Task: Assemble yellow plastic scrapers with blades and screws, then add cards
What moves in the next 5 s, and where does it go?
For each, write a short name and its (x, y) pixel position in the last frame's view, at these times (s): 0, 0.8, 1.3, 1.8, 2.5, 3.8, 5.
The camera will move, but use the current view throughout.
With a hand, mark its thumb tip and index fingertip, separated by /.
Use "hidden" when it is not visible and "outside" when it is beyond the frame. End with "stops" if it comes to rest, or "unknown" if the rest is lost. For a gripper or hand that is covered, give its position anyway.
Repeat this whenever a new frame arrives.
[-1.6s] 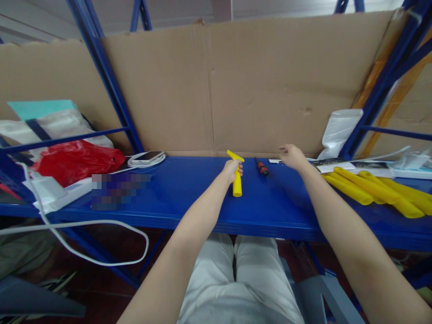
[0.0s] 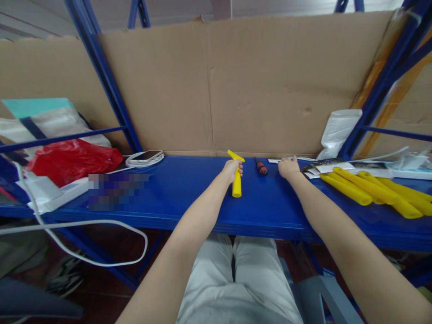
yellow plastic scraper: (236, 176) (237, 176) (241, 175) (246, 175) (247, 175) (251, 164) (247, 165)
small metal scraper blade: hidden (276, 157) (266, 155) (259, 156) (255, 153) hidden hidden
left hand: (241, 163)/(241, 161) (242, 164)/(241, 161) (248, 168)/(247, 156) (253, 169)/(258, 158) (255, 167)/(261, 156) (247, 173)/(259, 161) (244, 169)/(255, 154)
right hand: (281, 165)/(278, 165) (274, 157)/(272, 160) (262, 156)/(261, 159) (259, 158)/(260, 160) (261, 157)/(263, 155) (261, 160)/(260, 156) (283, 165)/(277, 155)

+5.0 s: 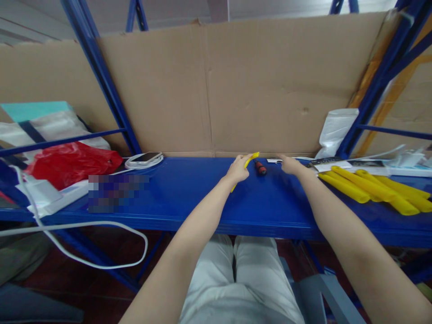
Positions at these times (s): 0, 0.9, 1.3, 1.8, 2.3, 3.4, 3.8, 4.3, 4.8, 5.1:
yellow plastic scraper: (246, 166) (246, 166) (246, 166) (246, 166) (246, 167) (247, 167) (245, 169) (246, 173) stops
left hand: (243, 170)/(253, 155) (244, 170)/(254, 154) (244, 170)/(254, 155) (244, 170)/(254, 155) (244, 170)/(254, 155) (244, 170)/(255, 155) (247, 170)/(253, 154) (253, 168)/(252, 154) stops
right hand: (282, 164)/(276, 155) (272, 165)/(272, 162) (276, 166)/(273, 167) (276, 168)/(273, 168) (278, 169)/(273, 168) (280, 171)/(275, 171) (277, 171)/(274, 171) (268, 156)/(266, 154) (260, 156)/(262, 151) (259, 156)/(262, 152)

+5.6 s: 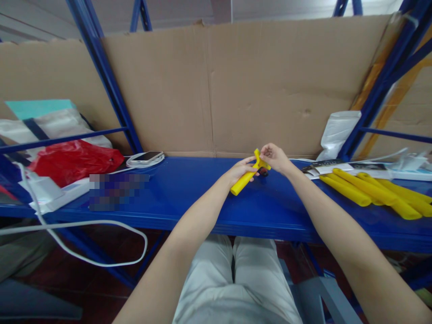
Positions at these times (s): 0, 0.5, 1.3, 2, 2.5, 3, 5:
yellow plastic scraper: (248, 176) (249, 175) (242, 172) stops
red and black screwdriver: (263, 170) (263, 170) (261, 167) (268, 154) (276, 147) hidden hidden
left hand: (258, 171)/(259, 156) (258, 172)/(260, 156) (248, 165)/(244, 153) (245, 169)/(241, 158) stops
right hand: (259, 156)/(262, 153) (261, 157)/(262, 150) (257, 171)/(258, 164) (272, 149)/(271, 148) (297, 132)/(296, 138) unknown

